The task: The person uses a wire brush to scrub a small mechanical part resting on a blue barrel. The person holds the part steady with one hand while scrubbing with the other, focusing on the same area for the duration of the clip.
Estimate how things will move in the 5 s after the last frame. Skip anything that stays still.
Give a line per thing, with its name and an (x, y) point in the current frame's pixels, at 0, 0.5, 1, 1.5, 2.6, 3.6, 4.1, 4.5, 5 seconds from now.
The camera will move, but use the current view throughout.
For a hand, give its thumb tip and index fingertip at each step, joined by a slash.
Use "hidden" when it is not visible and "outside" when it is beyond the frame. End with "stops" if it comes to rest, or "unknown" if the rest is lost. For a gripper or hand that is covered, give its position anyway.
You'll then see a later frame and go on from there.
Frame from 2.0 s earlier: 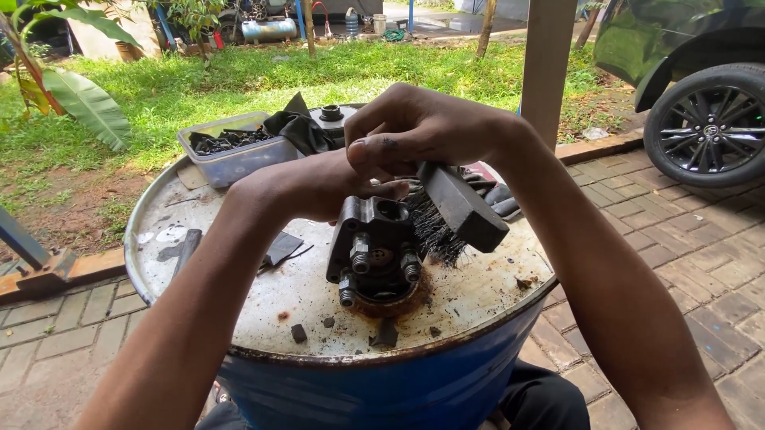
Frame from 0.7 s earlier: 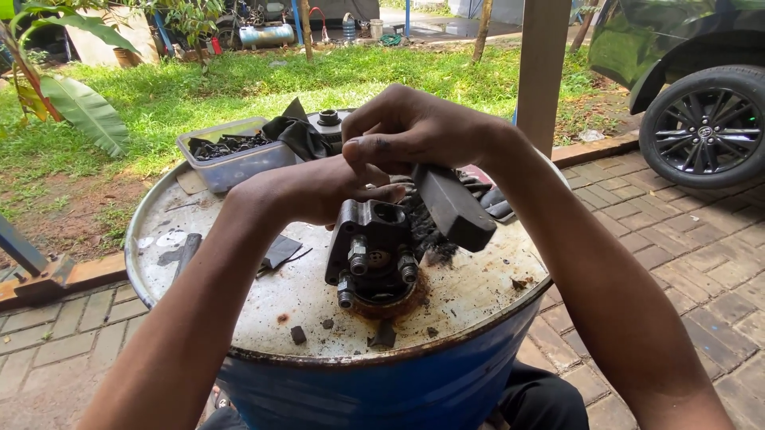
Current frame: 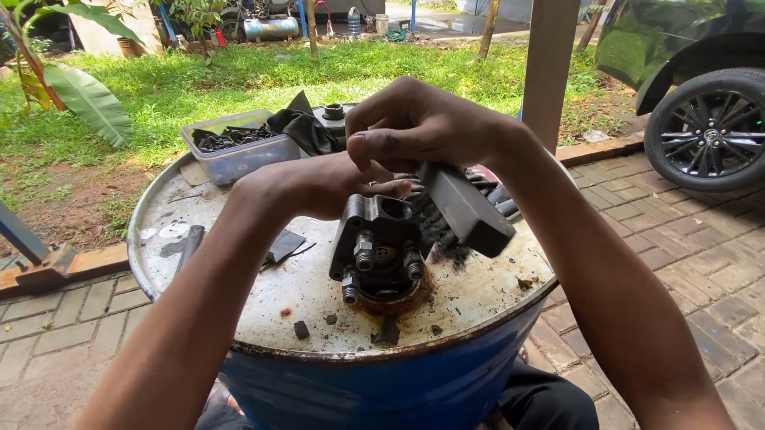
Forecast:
dark-handled wire brush: (459, 205) (453, 200) (452, 199) (454, 206) (460, 213) (449, 192) (452, 205) (453, 201) (459, 216)
left hand: (341, 199)/(418, 181) (354, 200)/(424, 168) (390, 196)/(384, 199) (369, 198)/(387, 185) (384, 196)/(401, 171) (371, 202)/(384, 195) (372, 190)/(415, 163) (361, 199)/(396, 185) (386, 199)/(402, 177)
right hand: (356, 152)/(368, 174) (356, 146)/(378, 168) (358, 139)/(376, 148) (358, 145)/(370, 156) (357, 160)/(368, 171) (363, 137)/(378, 156) (356, 146)/(363, 165) (358, 137)/(375, 155) (354, 149)/(371, 167)

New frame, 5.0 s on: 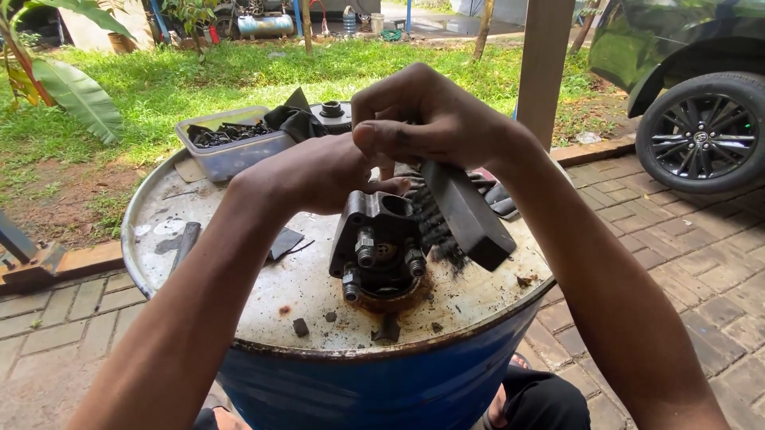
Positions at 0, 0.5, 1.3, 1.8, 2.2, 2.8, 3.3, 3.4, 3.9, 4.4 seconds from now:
left hand: (385, 195)/(401, 174) (388, 194)/(404, 172) (388, 192)/(403, 175) (395, 193)/(392, 180) (401, 189)/(411, 167) (348, 200)/(385, 188) (398, 193)/(398, 190) (380, 196)/(385, 193) (399, 193)/(404, 171) (382, 196)/(410, 173)
right hand: (356, 143)/(372, 162) (356, 153)/(359, 174) (360, 149)/(370, 169) (360, 147)/(370, 168) (360, 143)/(373, 166) (363, 134)/(378, 156) (362, 137)/(377, 157) (366, 133)/(388, 155) (362, 158)/(365, 173) (361, 130)/(334, 146)

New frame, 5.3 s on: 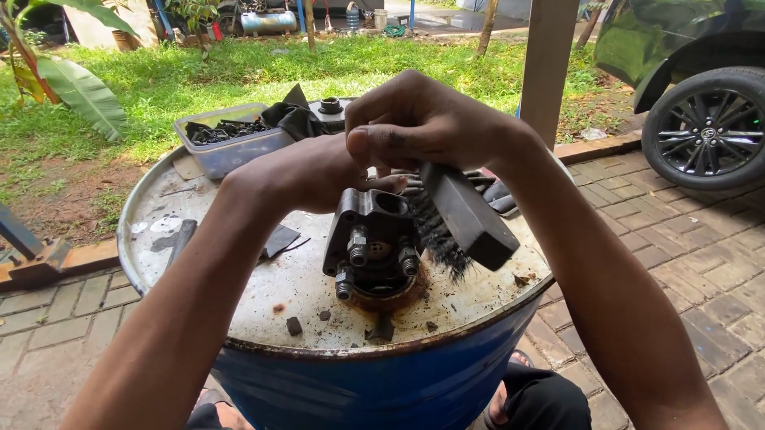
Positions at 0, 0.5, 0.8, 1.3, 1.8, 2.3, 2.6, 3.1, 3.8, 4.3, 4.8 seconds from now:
dark-handled wire brush: (460, 211) (458, 211) (470, 226) (456, 208) (468, 217) (466, 221) (458, 214) (467, 224) (448, 198) (452, 194) (459, 208)
left hand: (346, 194)/(416, 147) (341, 198)/(414, 141) (357, 198)/(402, 179) (369, 196)/(398, 168) (391, 192)/(401, 186) (398, 187)/(400, 191) (404, 188)/(415, 156) (408, 189)/(384, 193) (356, 193)/(392, 177) (354, 194)/(376, 191) (358, 191)/(381, 189)
right hand: (354, 146)/(363, 169) (355, 147)/(369, 169) (355, 163)/(358, 178) (359, 145)/(365, 165) (356, 159)/(360, 185) (346, 156)/(355, 179) (353, 148)/(363, 171) (342, 148)/(333, 178) (361, 131)/(385, 162) (368, 118)/(350, 144) (358, 131)/(349, 155)

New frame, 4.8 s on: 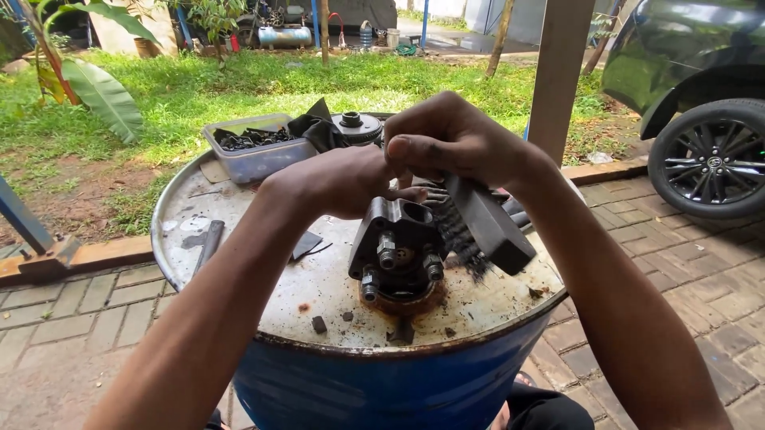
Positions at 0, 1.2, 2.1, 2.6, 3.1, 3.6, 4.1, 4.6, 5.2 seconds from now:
dark-handled wire brush: (482, 220) (473, 203) (477, 210) (483, 222) (484, 223) (486, 228) (480, 218) (476, 207) (481, 221)
left hand: (381, 199)/(403, 199) (370, 201)/(385, 206) (373, 204)/(402, 192) (369, 201)/(407, 190) (407, 203)/(395, 199) (369, 206)/(402, 189) (385, 206)/(406, 194) (388, 207)/(396, 209) (390, 207)/(403, 199)
right hand: (392, 143)/(380, 165) (401, 137)/(426, 163) (398, 145)/(417, 171) (401, 158)/(399, 177) (398, 158)/(399, 175) (399, 161)/(395, 180) (401, 152)/(401, 176) (408, 140)/(429, 164) (396, 144)/(374, 163)

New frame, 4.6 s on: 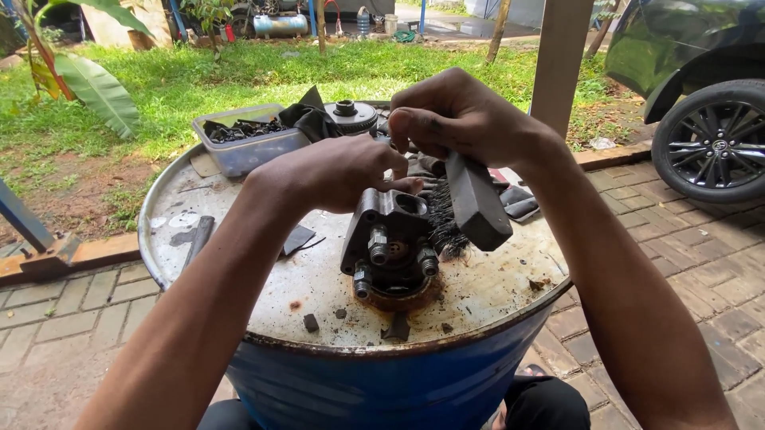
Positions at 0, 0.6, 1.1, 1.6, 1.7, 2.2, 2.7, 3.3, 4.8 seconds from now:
dark-handled wire brush: (471, 197) (477, 211) (472, 202) (473, 199) (471, 198) (476, 207) (482, 211) (477, 207) (482, 214)
left hand: (382, 198)/(390, 201) (384, 198)/(397, 190) (383, 193)/(403, 184) (383, 197)/(396, 191) (382, 198)/(394, 196) (401, 190)/(421, 176) (389, 192)/(414, 174) (388, 193)/(423, 168) (367, 195)/(419, 179)
right hand: (397, 127)/(422, 153) (386, 132)/(364, 153) (394, 124)/(369, 141) (398, 134)/(408, 163) (393, 131)/(413, 161) (392, 130)/(362, 143) (389, 135)/(357, 140) (393, 139)/(396, 167) (389, 150)/(390, 173)

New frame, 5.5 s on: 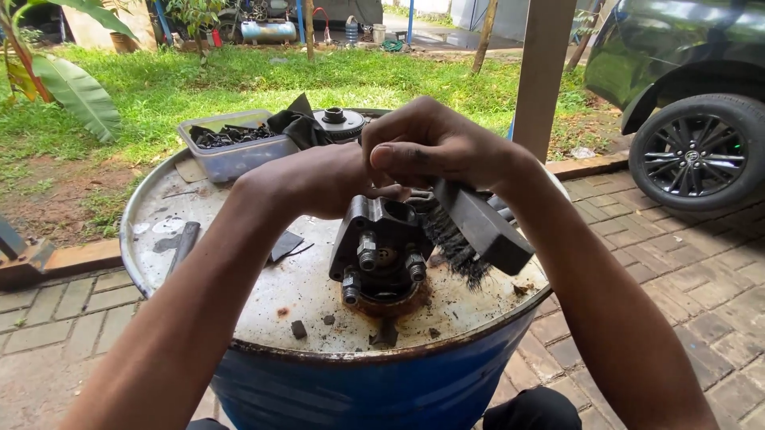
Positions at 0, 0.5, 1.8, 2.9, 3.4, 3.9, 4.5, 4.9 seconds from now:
left hand: (383, 202)/(393, 197) (382, 201)/(403, 186) (363, 199)/(379, 194) (385, 199)/(403, 175) (381, 213)/(384, 201) (354, 202)/(401, 182) (384, 199)/(403, 183) (378, 210)/(379, 193)
right hand: (371, 152)/(355, 175) (377, 154)/(372, 182) (374, 146)/(352, 159) (378, 151)/(379, 177) (379, 144)/(351, 154) (380, 164)/(389, 185) (383, 150)/(378, 177) (381, 137)/(354, 154)

